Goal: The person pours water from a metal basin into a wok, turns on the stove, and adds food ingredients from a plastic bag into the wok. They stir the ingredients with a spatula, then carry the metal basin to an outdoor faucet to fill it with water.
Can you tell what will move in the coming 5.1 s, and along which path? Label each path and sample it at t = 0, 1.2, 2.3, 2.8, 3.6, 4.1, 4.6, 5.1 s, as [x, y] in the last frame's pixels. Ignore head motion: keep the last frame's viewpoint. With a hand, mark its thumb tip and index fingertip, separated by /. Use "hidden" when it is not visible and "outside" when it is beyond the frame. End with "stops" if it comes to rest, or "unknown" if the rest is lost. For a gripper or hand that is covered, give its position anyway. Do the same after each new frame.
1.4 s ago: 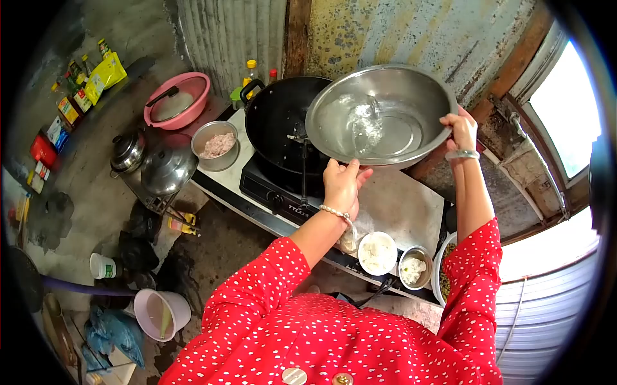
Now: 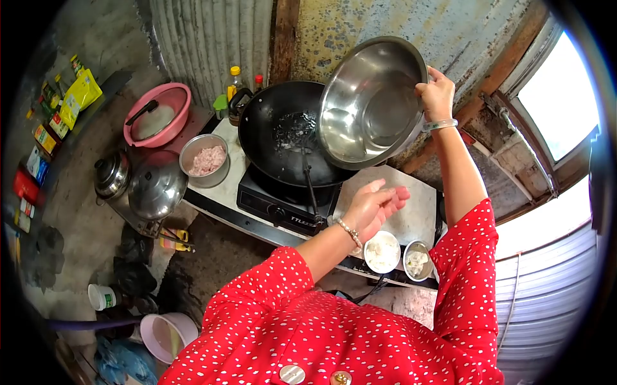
large metal basin: [372, 103] [423, 108] [394, 191] stops
clear plastic bag: [358, 224] [358, 224] [358, 224] [356, 227] [352, 233] [352, 237] [363, 237] [363, 234]
left hand: [391, 190]/[382, 181] [388, 264]/[397, 261] [343, 265]/[346, 263] [347, 249]/[345, 227] [337, 245]/[326, 236] [332, 230]/[333, 232] [367, 235]/[369, 235] [368, 243]/[370, 236]
right hand: [419, 87]/[422, 67] [482, 138]/[492, 120] [426, 219]/[430, 221] [367, 240]/[369, 221] [350, 258]/[346, 253] [365, 261]/[364, 248] [349, 247]/[350, 241] [356, 238]/[353, 231]

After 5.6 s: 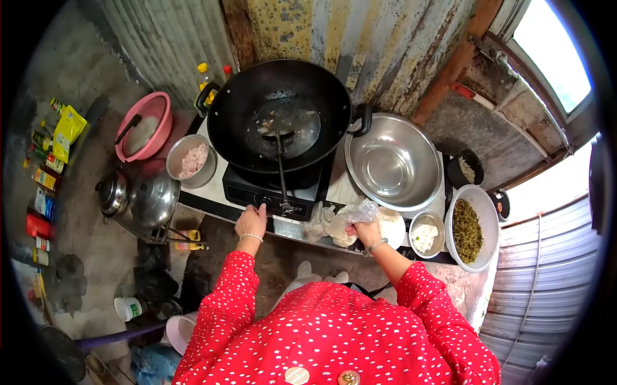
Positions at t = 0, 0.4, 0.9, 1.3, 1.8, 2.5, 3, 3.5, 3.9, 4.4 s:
clear plastic bag: [349, 221] [348, 220] [348, 220] [348, 219] [350, 218] [349, 218] [320, 209] stops
long black-handled spatula: [281, 167] [281, 167] [281, 167] [281, 167] [281, 167] [281, 167] [281, 167] [308, 131] [310, 147] [319, 120]
left hand: [263, 205]/[256, 213] [263, 203]/[256, 209] [264, 202]/[258, 208] [263, 202]/[258, 209] [263, 203]/[258, 209] [263, 202]/[259, 208] [265, 207]/[258, 213] [273, 242]/[271, 243] [275, 254]/[273, 256] [270, 256]/[268, 257]
right hand: [355, 222]/[349, 219] [354, 221]/[349, 219] [354, 221]/[349, 219] [353, 218]/[348, 217] [353, 216]/[349, 214] [354, 214]/[349, 212] [302, 201]/[313, 167] [337, 149]/[340, 145] [375, 155]/[365, 149] [352, 136]/[346, 127]

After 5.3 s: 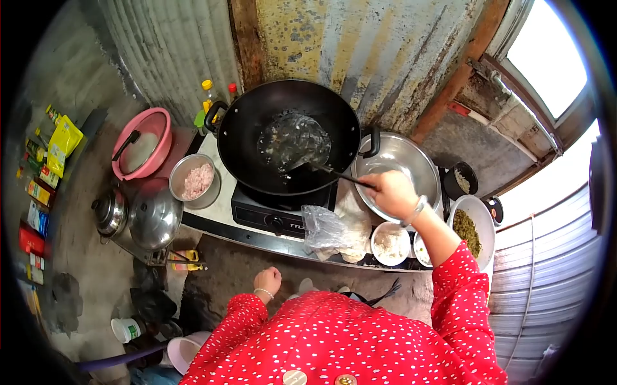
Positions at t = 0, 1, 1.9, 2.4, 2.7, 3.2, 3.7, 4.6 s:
clear plastic bag: [336, 229] [336, 229] [361, 242] [368, 222] [365, 224] [290, 247] [230, 236] [251, 230]
long black-handled spatula: [334, 172] [336, 156] [338, 163] stops
left hand: [278, 274]/[276, 275] [301, 260]/[289, 250] [381, 266]/[379, 259] [326, 268]/[328, 260] [343, 263]/[332, 220] [303, 249]/[300, 231] [237, 234]/[244, 229] [238, 217]/[245, 225]
right hand: [369, 191]/[364, 181] [366, 170]/[361, 163] [365, 254]/[373, 236] [383, 218]/[376, 224] [362, 225]/[358, 225] [278, 260]/[280, 251] [366, 200]/[379, 177] [304, 220]/[290, 224]

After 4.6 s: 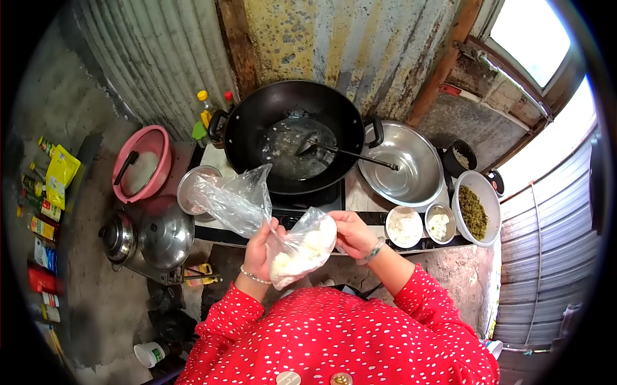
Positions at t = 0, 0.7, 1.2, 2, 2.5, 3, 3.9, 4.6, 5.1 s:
clear plastic bag: [280, 231] [296, 135] [297, 108] [281, 88] [289, 104] [286, 63] [370, 86] [481, 104] [393, 164]
pale food pieces: [299, 252] [299, 141] [298, 114] [284, 100] [283, 104] [288, 146] stops
left hand: [263, 221]/[272, 227] [284, 123]/[305, 120] [267, 105]/[282, 109] [254, 90]/[254, 95] [236, 82]/[243, 88] [219, 34]/[232, 35] [355, 62]/[354, 55] [372, 210]/[377, 204] [348, 247]/[352, 234]
right hand: [328, 214]/[315, 220] [341, 100]/[335, 99] [324, 65]/[321, 66] [275, 23]/[272, 24] [339, 62]/[338, 64] [344, 13]/[342, 16] [388, 96]/[392, 64] [484, 115]/[488, 97] [395, 225]/[387, 215]

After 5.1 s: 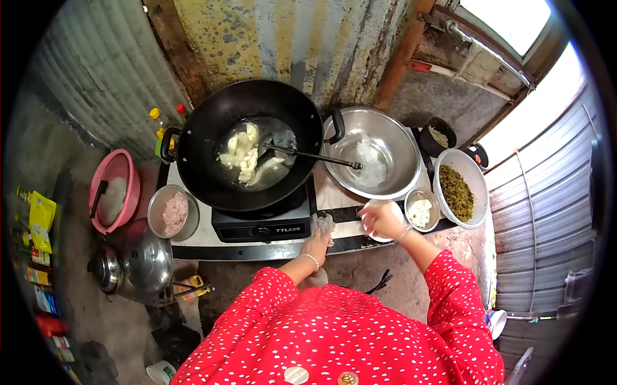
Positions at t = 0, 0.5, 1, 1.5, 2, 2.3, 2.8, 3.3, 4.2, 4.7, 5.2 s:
long black-handled spatula: [308, 155] [308, 155] [308, 155] [296, 153] [323, 139] [313, 160] [309, 183] [309, 179] [303, 168] [292, 178] [286, 182]
crumpled grey rag: [323, 226] [328, 216] [318, 242] stops
left hand: [324, 249]/[327, 236] [312, 271]/[315, 263] [275, 278]/[275, 273] [250, 294]/[251, 290] [244, 305]/[245, 302] [241, 308]/[242, 305] stops
right hand: [369, 224]/[359, 214] [334, 211]/[337, 197] [320, 234]/[318, 224] [333, 174]/[325, 153] [377, 161]/[370, 151] [366, 189]/[362, 176] [354, 207]/[352, 197] [350, 206]/[348, 194] [347, 193]/[344, 182] [334, 199]/[331, 188] [324, 201]/[323, 193]

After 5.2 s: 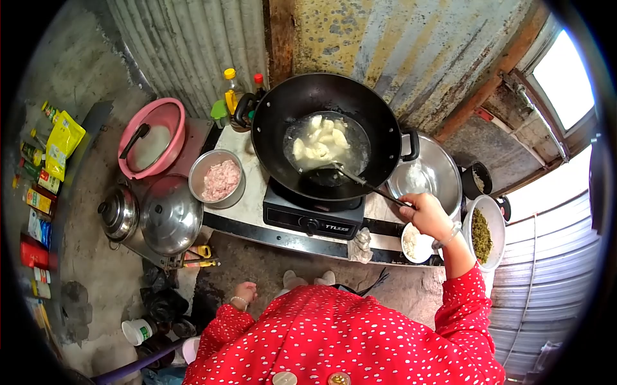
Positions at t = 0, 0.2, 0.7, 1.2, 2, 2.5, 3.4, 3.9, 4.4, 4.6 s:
long black-handled spatula: [364, 184] [360, 170] [378, 172] [374, 127] [372, 141] [343, 136] [377, 192] [374, 197] stops
right hand: [404, 211]/[402, 203] [391, 196]/[391, 188] [422, 205]/[420, 195] [400, 160]/[397, 158] [398, 181]/[397, 173] [366, 164]/[363, 163] [416, 228]/[412, 217] [421, 220]/[423, 210] [426, 254]/[421, 250] [393, 285]/[387, 283]

